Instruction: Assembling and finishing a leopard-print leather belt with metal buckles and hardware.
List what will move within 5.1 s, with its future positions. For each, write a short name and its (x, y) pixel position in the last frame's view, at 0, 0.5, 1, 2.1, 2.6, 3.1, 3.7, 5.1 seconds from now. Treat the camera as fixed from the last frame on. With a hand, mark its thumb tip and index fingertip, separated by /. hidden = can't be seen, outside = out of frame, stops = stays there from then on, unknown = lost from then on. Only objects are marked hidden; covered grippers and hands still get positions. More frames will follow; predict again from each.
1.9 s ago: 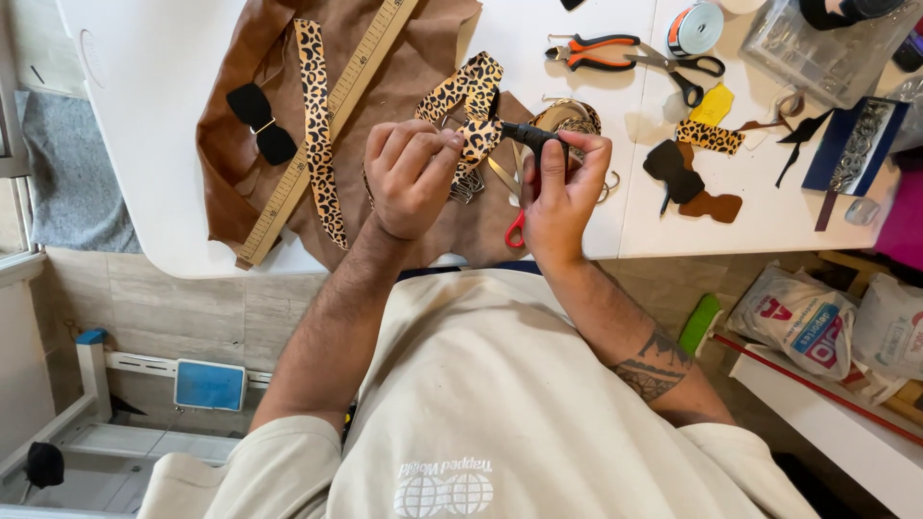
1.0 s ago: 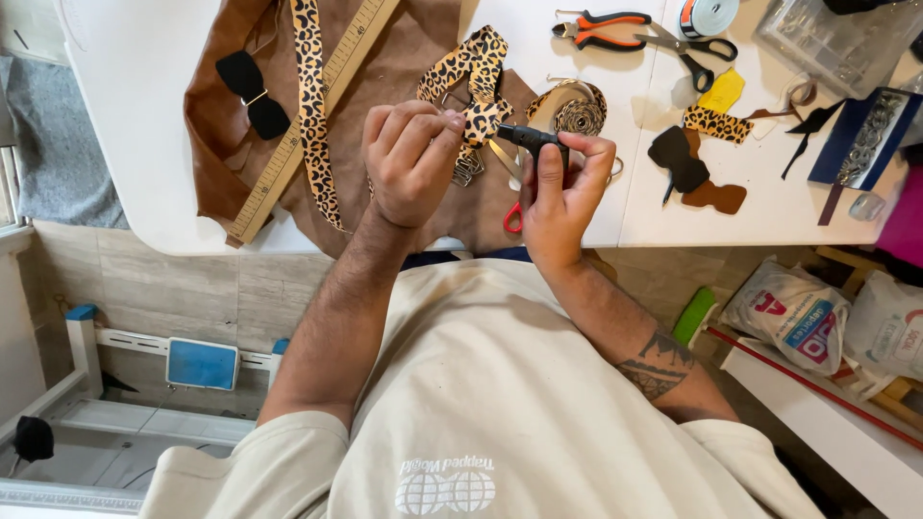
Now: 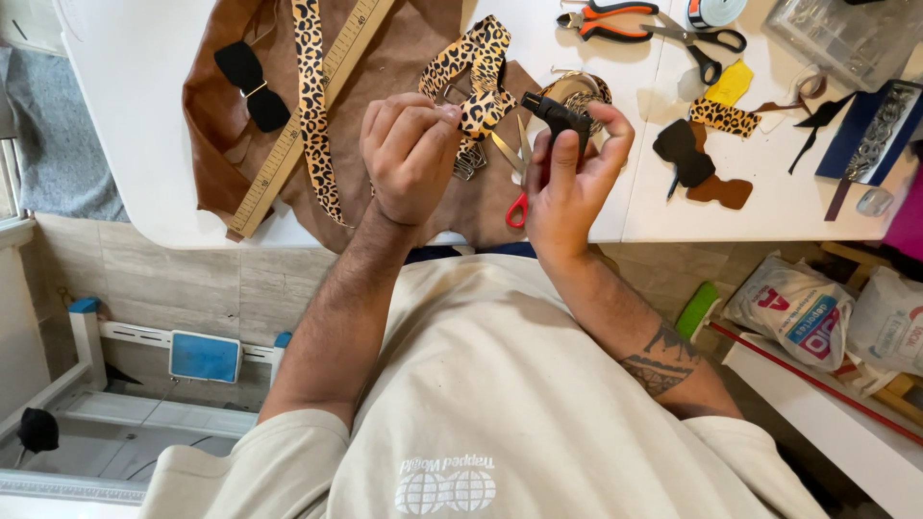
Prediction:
black and red torch lighter: (560, 118) (536, 123) (537, 122) (542, 138) (543, 132) (567, 115) (526, 130) (578, 181)
left hand: (455, 107)/(459, 118) (480, 122)/(479, 134) (479, 144)/(482, 128) (467, 129)/(467, 126) (471, 134)/(471, 132) (443, 117)/(450, 122) (448, 139)/(466, 83) unknown
right hand: (564, 134)/(588, 110) (492, 142)/(594, 82) (504, 150)/(579, 82) (565, 141)/(562, 134) (564, 132)/(562, 126) (552, 120)/(571, 96) (494, 143)/(514, 118) (552, 185)/(569, 181)

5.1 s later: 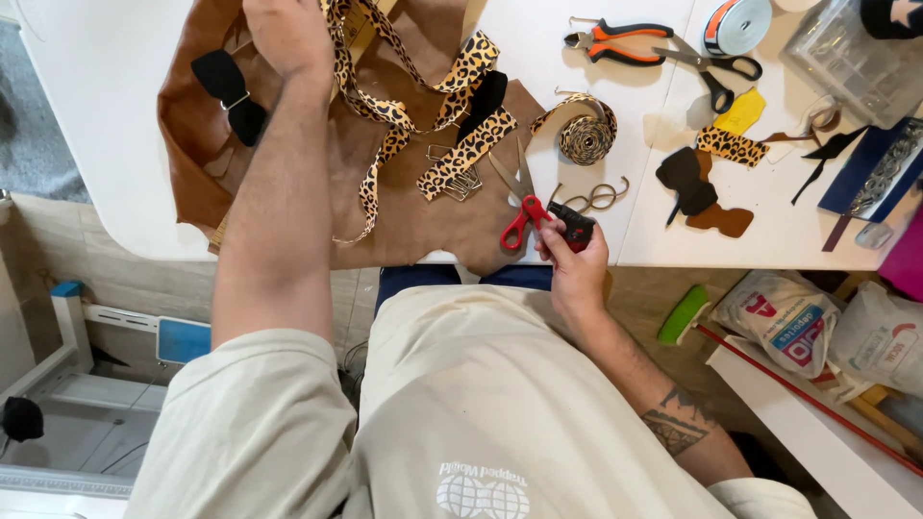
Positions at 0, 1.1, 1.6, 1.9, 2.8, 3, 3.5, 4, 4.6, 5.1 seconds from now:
black and red torch lighter: (573, 228) (576, 243) (568, 243) (552, 240) (567, 242) (562, 244) (528, 268) (524, 282) (531, 270) (539, 263)
long leopard-print strap: hidden (375, 115) (316, 137) (343, 121) stops
short leopard-print strip: (467, 153) (467, 153) (467, 153) (467, 153) (489, 139) (475, 159) (444, 219) (450, 242) (456, 250) (462, 257)
right hand: (545, 229)/(563, 226) (552, 241)/(568, 244) (542, 243)/(558, 244) (532, 248)/(545, 240) (555, 247)/(558, 238) (568, 251)/(567, 241) (563, 254)/(515, 278) (557, 276)/(509, 290) (565, 268)/(517, 284) (571, 260)/(522, 276)

